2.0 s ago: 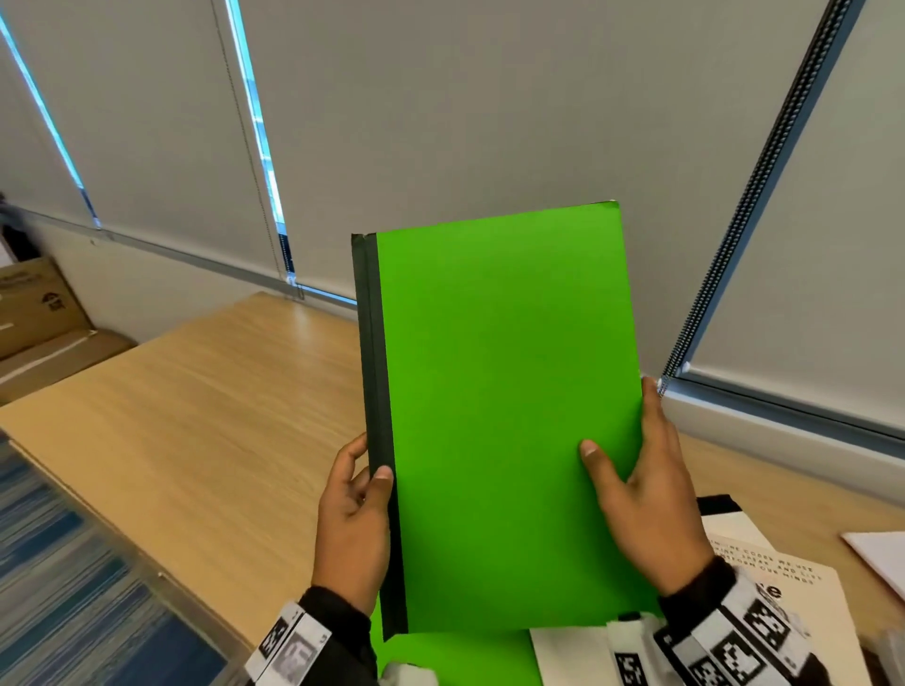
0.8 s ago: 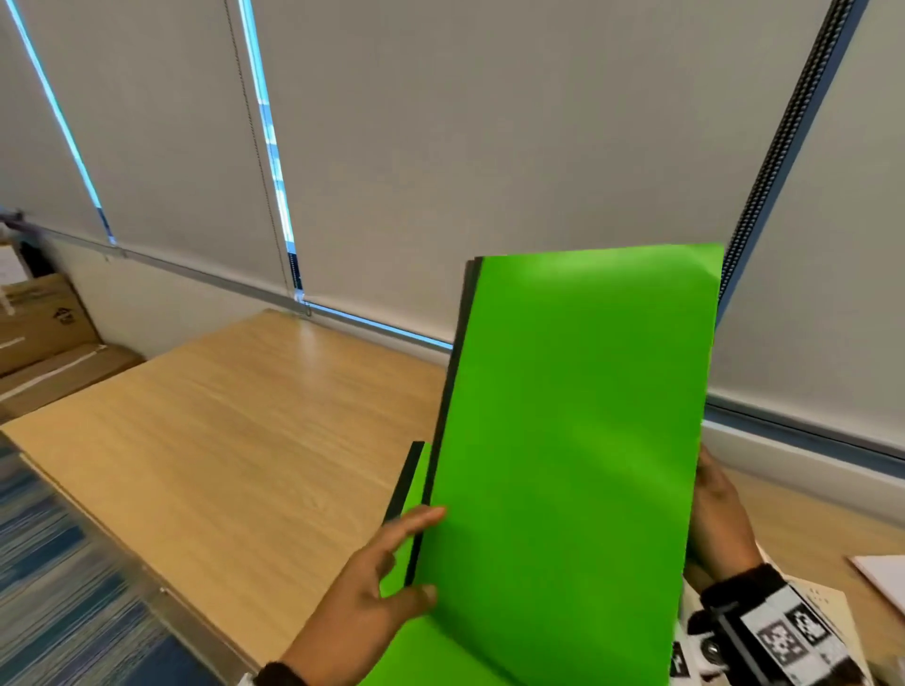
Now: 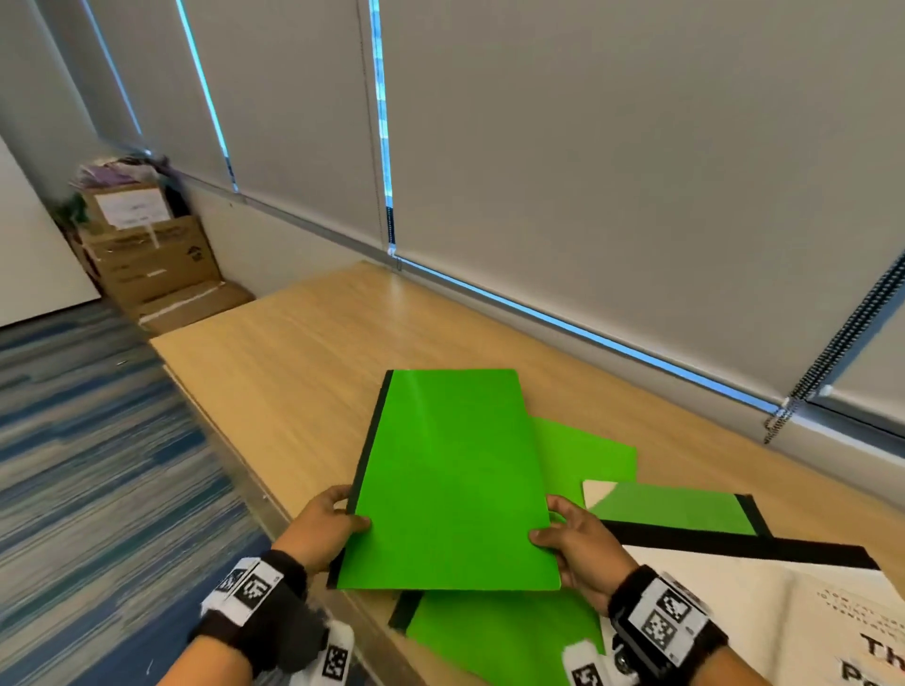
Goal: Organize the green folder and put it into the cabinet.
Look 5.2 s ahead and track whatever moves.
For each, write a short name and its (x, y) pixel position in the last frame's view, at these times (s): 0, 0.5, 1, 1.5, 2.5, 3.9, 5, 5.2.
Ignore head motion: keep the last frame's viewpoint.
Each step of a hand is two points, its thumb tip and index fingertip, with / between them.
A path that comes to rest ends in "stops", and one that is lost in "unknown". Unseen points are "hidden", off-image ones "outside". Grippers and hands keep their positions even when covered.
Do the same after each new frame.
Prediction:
glossy green folder with black spine: (450, 474) (412, 437) (416, 425) (416, 425) (416, 425) (416, 425) hidden hidden
light green folder with black spine: (544, 566) (544, 566) (537, 534) (485, 526) (616, 504) (665, 447) (397, 427) (426, 434)
left hand: (364, 521)/(364, 494) (342, 490)/(335, 464) (441, 570)/(446, 574) (377, 522)/(388, 521) (510, 555)/(503, 523) (523, 470)/(533, 432) (311, 456)/(310, 432) (339, 477)/(341, 448)
right hand: (530, 538)/(538, 500) (519, 543)/(518, 519) (531, 600)/(527, 573) (584, 553)/(588, 553) (706, 532)/(731, 462) (764, 493)/(773, 447) (426, 484)/(435, 476) (466, 489)/(478, 478)

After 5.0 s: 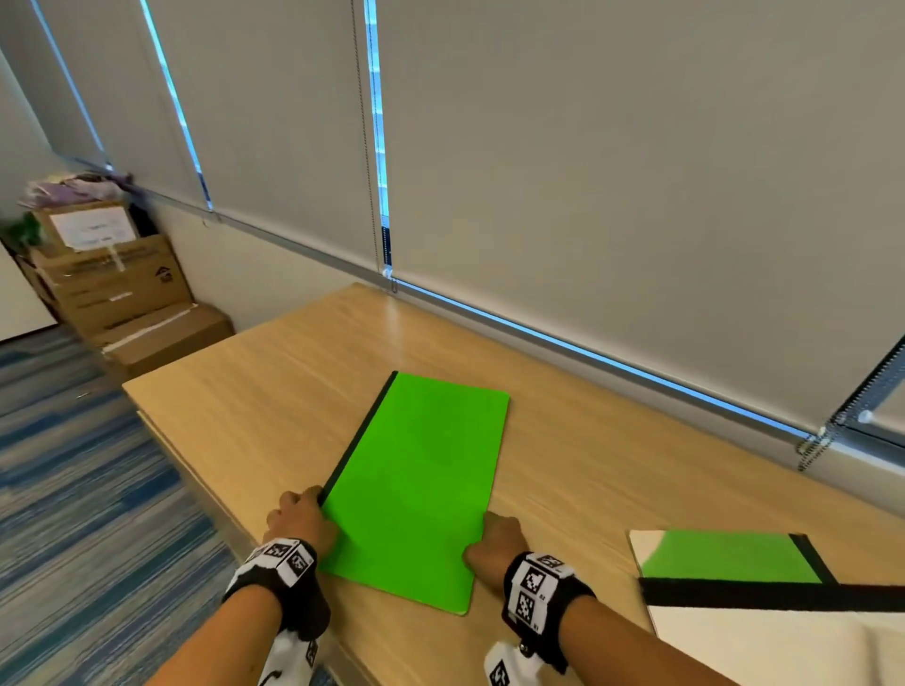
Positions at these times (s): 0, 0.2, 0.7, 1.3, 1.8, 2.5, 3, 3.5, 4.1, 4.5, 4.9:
light green folder with black spine: (421, 481) (454, 488) (492, 501) stops
white folder with black spine: outside outside outside outside (765, 650) (716, 470) (657, 509) (779, 406) (761, 429) (736, 521) (560, 520)
left hand: (323, 521)/(318, 490) (358, 545)/(355, 506) (538, 583)/(539, 545) (743, 633)/(738, 646) (659, 562)/(677, 573) (599, 581)/(559, 557) (576, 531)/(575, 501) (477, 457)/(499, 440) (400, 451)/(459, 424) (574, 550)/(574, 521) (453, 546)/(464, 536)
right hand: (462, 549)/(467, 533) (507, 551)/(515, 534) (641, 613)/(648, 565) outside/(782, 673) outside/(813, 685) (831, 550)/(820, 511) (800, 534)/(829, 470) outside outside (875, 550)/(867, 523) (681, 653)/(659, 574)

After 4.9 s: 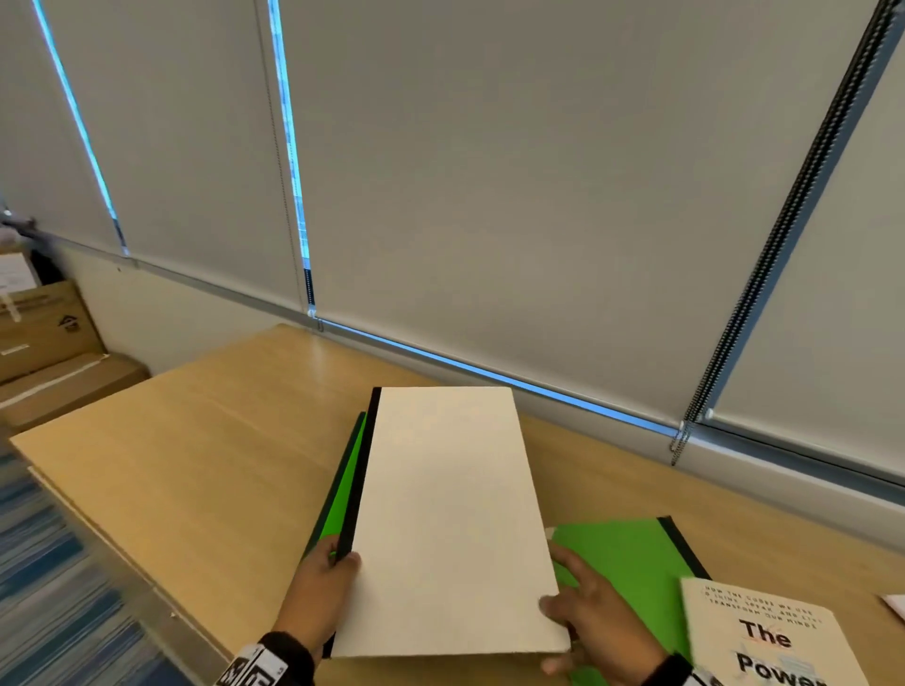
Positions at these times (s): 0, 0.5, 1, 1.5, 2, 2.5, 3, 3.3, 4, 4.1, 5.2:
white folder with black spine: (445, 516) (404, 509) (401, 506) (409, 511) stops
green folder labeled SECURITY: (629, 580) (629, 580) (629, 580) (629, 580) (648, 617) (664, 612) (628, 618) (649, 621) (832, 506) (777, 516) (379, 464)
left hand: (355, 555)/(367, 545) (329, 548)/(322, 516) (331, 560)/(324, 527) (461, 557)/(464, 542) (587, 634)/(595, 630) (617, 607)/(630, 611) (560, 636)/(521, 611) (545, 631)/(517, 590) (569, 511)/(576, 517) (566, 487)/(613, 502) (306, 513)/(305, 497)
right hand: (540, 614)/(531, 554) (471, 582)/(459, 550) (478, 579)/(469, 543) (538, 602)/(553, 562) (616, 666)/(631, 621) (640, 681)/(639, 607) (673, 649)/(640, 604) (746, 612)/(713, 570) outside/(901, 376) (881, 438)/(842, 405) (443, 484)/(440, 475)

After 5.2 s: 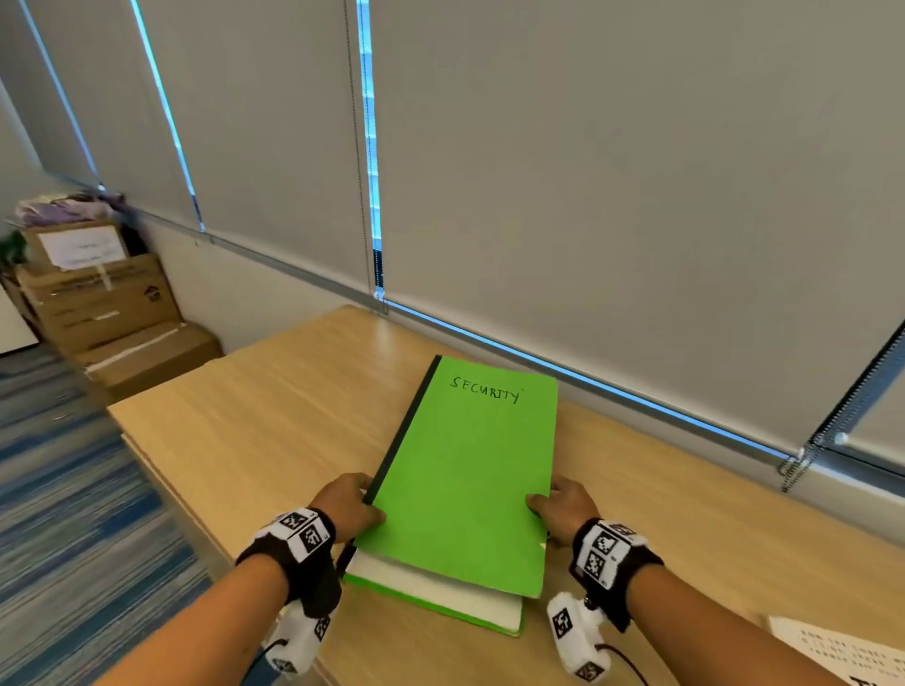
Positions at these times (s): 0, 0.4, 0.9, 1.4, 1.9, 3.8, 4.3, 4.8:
green folder labeled SECURITY: (467, 474) (459, 504) (474, 504) (557, 466) (586, 504) hidden outside outside
left hand: (384, 515)/(382, 496) (388, 530)/(367, 503) (406, 520)/(391, 509) (455, 471)/(468, 450) (483, 489)/(478, 455) unknown
right hand: (528, 497)/(524, 486) (512, 547)/(527, 531) (540, 544)/(553, 524) (653, 493)/(643, 458) (688, 553)/(670, 510) unknown

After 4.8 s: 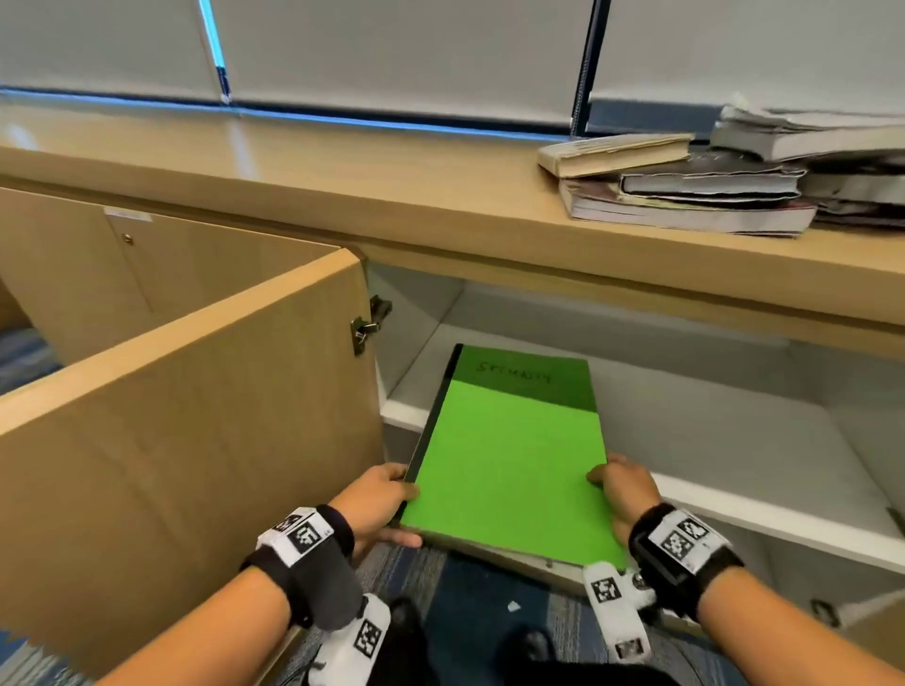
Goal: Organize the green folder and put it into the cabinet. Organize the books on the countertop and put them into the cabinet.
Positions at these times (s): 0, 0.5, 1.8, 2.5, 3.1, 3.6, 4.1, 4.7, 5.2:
green folder labeled SECURITY: (512, 450) (485, 380) (473, 338) hidden hidden hidden hidden hidden hidden
The Power of Language book: (615, 153) (615, 153) (615, 153) (615, 153) (615, 153) (615, 153) (537, 178) (491, 195) (484, 199)
black Data-Driven DEI book: (707, 174) (707, 174) (707, 174) (707, 174) (707, 174) (699, 175) (599, 197) (568, 185) (563, 172)
red and yellow book: (686, 212) (686, 212) (686, 212) (686, 212) (686, 212) (592, 269) (522, 206) (513, 159) (515, 73)
white Unfinished Business book: (813, 133) (813, 133) (813, 133) (813, 133) (813, 133) (813, 133) (715, 164) (663, 162) (668, 148)
left hand: (416, 494)/(427, 480) (433, 436)/(417, 420) (520, 412)/(528, 403) (611, 142)/(612, 187) (635, 161)/(657, 149) (576, 184)/(568, 178) (492, 184)/(485, 182) (472, 195)/(449, 191) (641, 123)/(658, 98)
right hand: (590, 483)/(579, 464) (543, 401)/(544, 404) (545, 402)/(532, 398) (677, 81)/(637, 109) (842, 111)/(820, 103) (803, 179)/(779, 176) (633, 183)/(640, 195) (615, 151)/(619, 171) (772, 125)/(771, 135)

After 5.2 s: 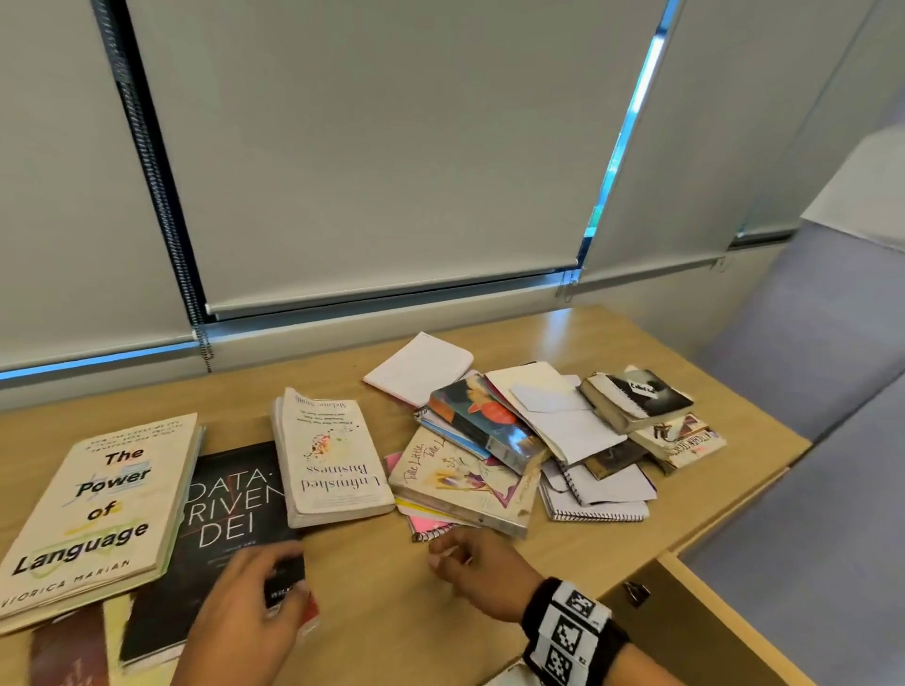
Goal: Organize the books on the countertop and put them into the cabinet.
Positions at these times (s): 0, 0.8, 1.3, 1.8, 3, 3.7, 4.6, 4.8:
thick dark paperback with white label: (636, 397) (636, 397) (636, 397) (627, 396) (544, 352) (555, 339) stops
cream paperback with picture cover: (672, 430) (672, 430) (672, 430) (653, 425) (593, 346) (572, 363) stops
white notebook with red back cover: (554, 410) (554, 410) (551, 400) (549, 407) (423, 409) (433, 408) (441, 412) (441, 412)
dark Robert Harris book: (615, 457) (615, 457) (615, 457) (615, 457) (615, 457) (615, 457) (614, 421) (614, 421)
left hand: (308, 596)/(313, 552) (597, 488)/(598, 480) (630, 434)/(624, 419) (590, 479)/(612, 431) (398, 464)/(429, 416) (425, 463)/(426, 421) (499, 478)/(502, 439) (507, 485)/(501, 437)
right hand: (425, 557)/(426, 559) (644, 461)/(642, 458) (670, 381)/(662, 429) (641, 399)/(666, 423) (554, 349)/(556, 360) (579, 312)/(587, 316) (629, 430)/(634, 447) (630, 427)/(632, 443)

